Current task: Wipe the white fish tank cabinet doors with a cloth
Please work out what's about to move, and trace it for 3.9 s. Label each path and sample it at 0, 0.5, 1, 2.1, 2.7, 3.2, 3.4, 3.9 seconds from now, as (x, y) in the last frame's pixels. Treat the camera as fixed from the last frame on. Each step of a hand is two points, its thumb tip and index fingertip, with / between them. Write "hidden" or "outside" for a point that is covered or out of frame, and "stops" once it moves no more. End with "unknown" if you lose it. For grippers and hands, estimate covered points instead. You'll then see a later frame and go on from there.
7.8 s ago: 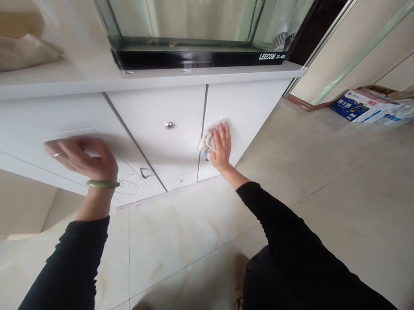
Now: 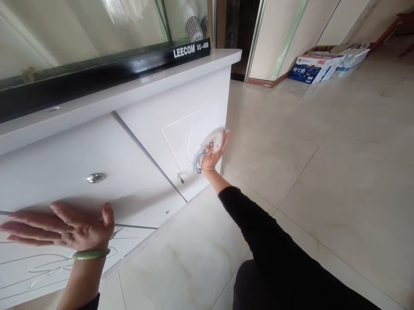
white cloth with blue trim: (211, 146) (217, 93) (216, 173) (212, 143) (211, 154) (209, 150) (207, 161) (209, 152)
right hand: (214, 143)/(222, 132) (213, 93)/(228, 81) (218, 157)/(223, 156) (209, 152)/(219, 136) (211, 156)/(215, 138) (208, 158)/(213, 140) (205, 166)/(205, 149) (211, 159)/(207, 143)

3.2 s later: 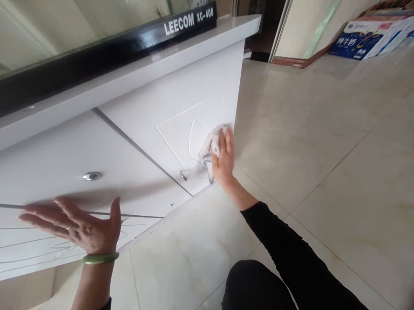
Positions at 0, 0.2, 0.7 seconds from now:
white cloth with blue trim: (213, 148) (211, 160) (214, 149)
right hand: (212, 157)/(218, 136) (208, 165)/(209, 146) (215, 158)/(211, 139)

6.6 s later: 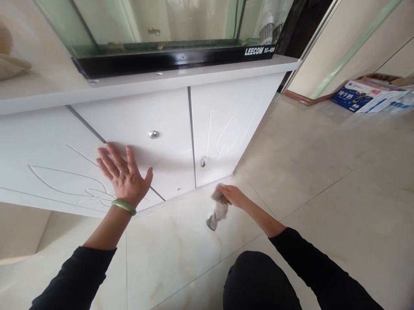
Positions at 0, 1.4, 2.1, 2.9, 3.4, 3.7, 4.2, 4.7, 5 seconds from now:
white cloth with blue trim: (219, 207) (212, 167) (213, 159) (201, 113) (182, 182) (198, 213) (225, 113) (216, 168) (222, 155)
left hand: (156, 170)/(128, 146) (159, 169)/(122, 141) (159, 169)/(124, 141) (159, 167)/(123, 142) (162, 167)/(121, 144) (160, 166)/(124, 147) (162, 166)/(124, 147) (162, 166)/(122, 145) (162, 167)/(119, 143)
right hand: (214, 185)/(220, 196) (206, 158)/(210, 154) (205, 161)/(205, 158) (179, 125)/(176, 109) (170, 189)/(168, 187) (197, 190)/(192, 190) (199, 123)/(204, 93) (205, 171)/(198, 163) (211, 146)/(204, 135)

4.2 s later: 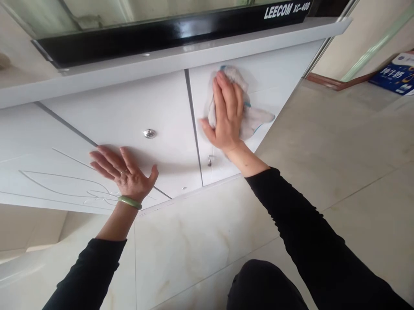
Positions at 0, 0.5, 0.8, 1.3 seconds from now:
white cloth with blue trim: (234, 103) (223, 166) (231, 153) (202, 145)
left hand: (163, 166)/(122, 146) (163, 166)/(120, 144) (164, 166)/(116, 142) (164, 167)/(114, 140)
right hand: (201, 117)/(207, 77) (211, 170)/(204, 161) (217, 143)/(209, 131) (175, 143)/(185, 119)

